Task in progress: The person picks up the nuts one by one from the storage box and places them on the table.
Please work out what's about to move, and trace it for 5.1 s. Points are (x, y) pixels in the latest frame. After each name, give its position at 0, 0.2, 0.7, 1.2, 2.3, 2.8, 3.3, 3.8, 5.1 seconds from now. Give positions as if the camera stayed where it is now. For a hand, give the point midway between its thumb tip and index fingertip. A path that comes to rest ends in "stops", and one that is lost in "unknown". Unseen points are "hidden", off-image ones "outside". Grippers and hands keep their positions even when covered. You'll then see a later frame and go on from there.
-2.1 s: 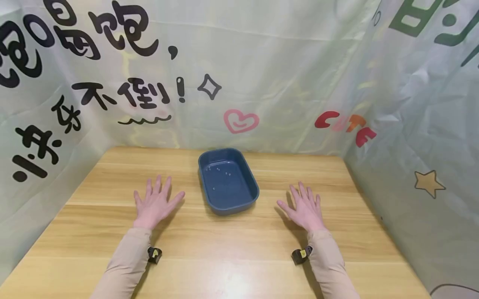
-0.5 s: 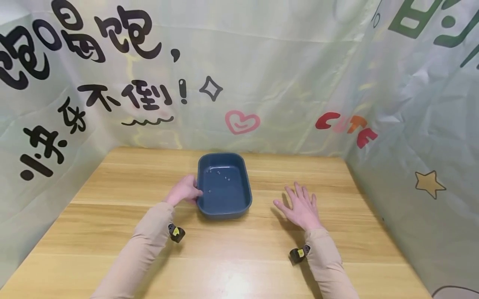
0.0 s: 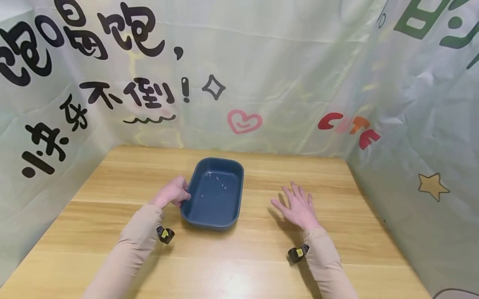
small metal nut: (225, 188) (225, 188) (225, 188) (225, 188) hidden hidden hidden hidden (215, 190)
right hand: (282, 194) (279, 190) (247, 176) (229, 178) (225, 188) stops

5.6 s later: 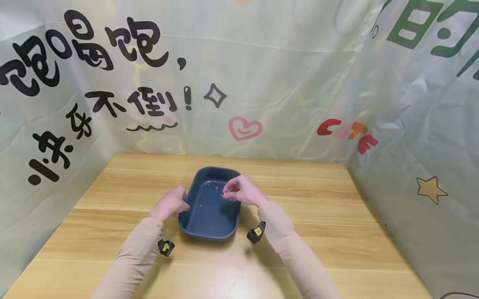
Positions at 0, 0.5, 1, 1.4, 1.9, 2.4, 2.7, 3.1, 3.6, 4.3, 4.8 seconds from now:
small metal nut: (223, 195) (236, 195) (254, 198) (260, 207) (260, 212) (261, 211) (260, 211) (260, 211) (260, 211) (260, 210) hidden
right hand: (227, 198) (239, 198) (258, 201) (264, 208) (264, 212) (264, 213) (264, 213) (264, 213) (264, 214) (264, 211) (246, 194)

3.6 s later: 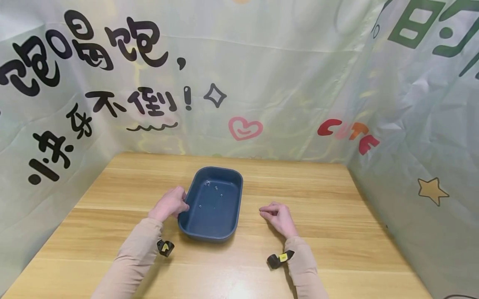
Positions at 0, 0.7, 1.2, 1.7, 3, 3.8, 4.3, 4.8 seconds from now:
right hand: (263, 214) (264, 212) (245, 195) (208, 204) (200, 203) stops

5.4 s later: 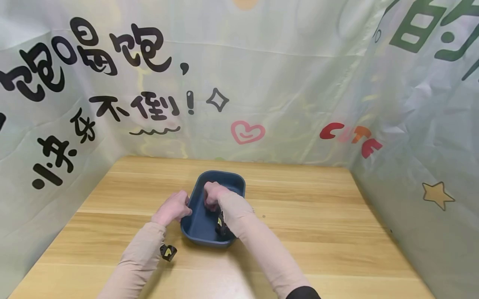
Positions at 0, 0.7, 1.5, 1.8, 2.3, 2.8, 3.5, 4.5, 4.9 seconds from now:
small metal nut: hidden (209, 201) (221, 197) (235, 194) (257, 199) (267, 206) (267, 215) stops
right hand: (210, 206) (212, 203) (224, 200) (237, 196) (261, 201) (271, 209) (272, 216) (270, 219) (269, 219)

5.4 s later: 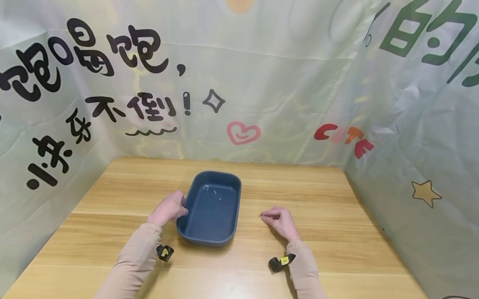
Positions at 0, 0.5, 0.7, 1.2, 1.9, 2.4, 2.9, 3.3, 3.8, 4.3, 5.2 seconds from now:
right hand: (265, 218) (265, 217) (266, 210) (240, 190) (223, 200) (223, 198) (221, 199) (220, 199) (219, 199) (221, 200) (223, 199)

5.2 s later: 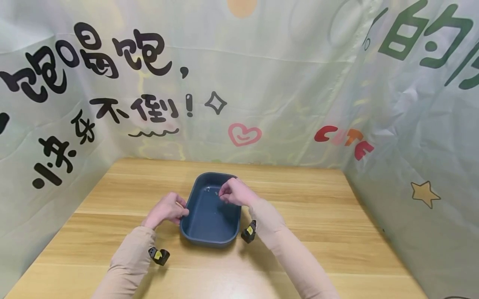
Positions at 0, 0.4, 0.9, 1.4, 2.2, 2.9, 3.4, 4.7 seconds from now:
small metal nut: (220, 197) (229, 197) (248, 199) (265, 202) (267, 213) (266, 217) stops
right hand: (224, 199) (232, 200) (251, 201) (269, 204) (271, 214) (270, 219) stops

